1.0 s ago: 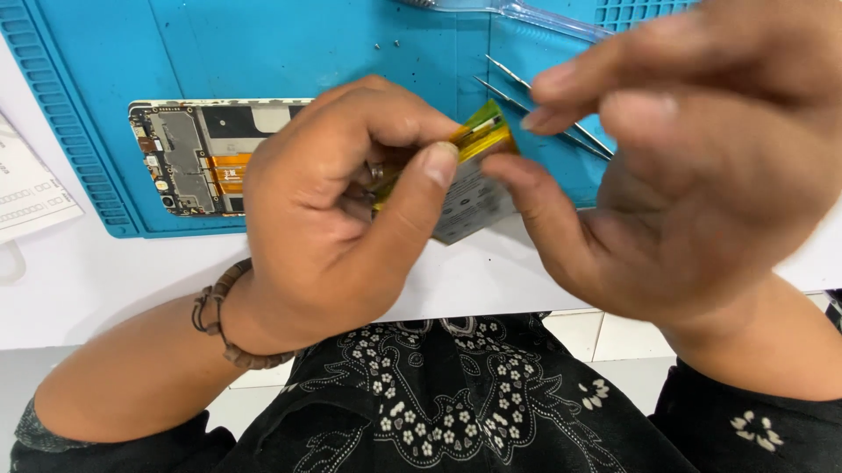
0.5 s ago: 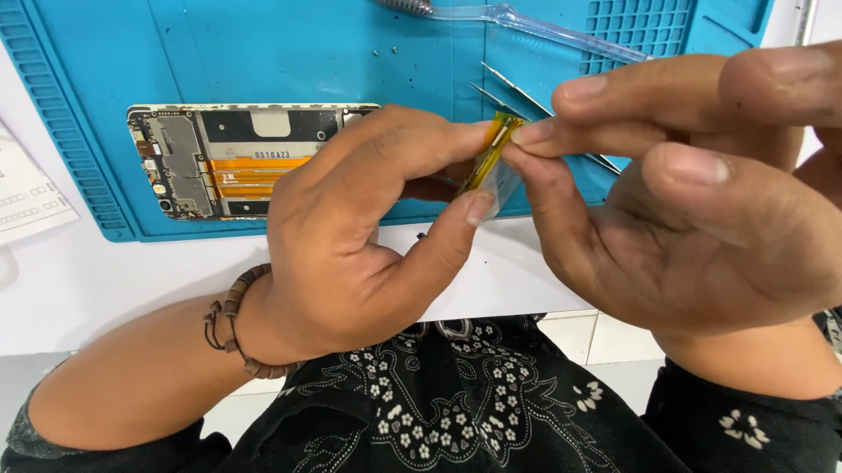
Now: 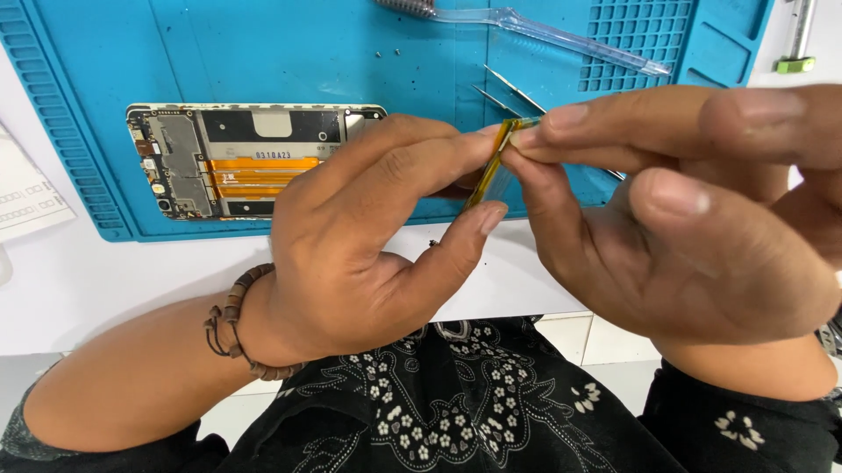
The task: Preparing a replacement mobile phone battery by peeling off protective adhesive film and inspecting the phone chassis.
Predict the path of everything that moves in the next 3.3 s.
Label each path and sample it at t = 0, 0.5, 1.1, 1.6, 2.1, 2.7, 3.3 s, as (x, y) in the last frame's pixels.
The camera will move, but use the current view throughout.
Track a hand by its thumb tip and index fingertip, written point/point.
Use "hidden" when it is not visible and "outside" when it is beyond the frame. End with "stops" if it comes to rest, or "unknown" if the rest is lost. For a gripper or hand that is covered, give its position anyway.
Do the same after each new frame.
left hand: (492, 198)/(487, 139) (489, 195)/(486, 138) (488, 196)/(485, 141) (489, 195)/(492, 136) (490, 201)/(497, 144) (496, 205)/(506, 153) (489, 180)/(503, 135)
right hand: (521, 177)/(643, 162) (507, 158)/(624, 158) (526, 142)/(630, 137) (544, 162)/(602, 126) (530, 150)/(645, 186) (685, 158)/(555, 154) (632, 200)/(568, 181)

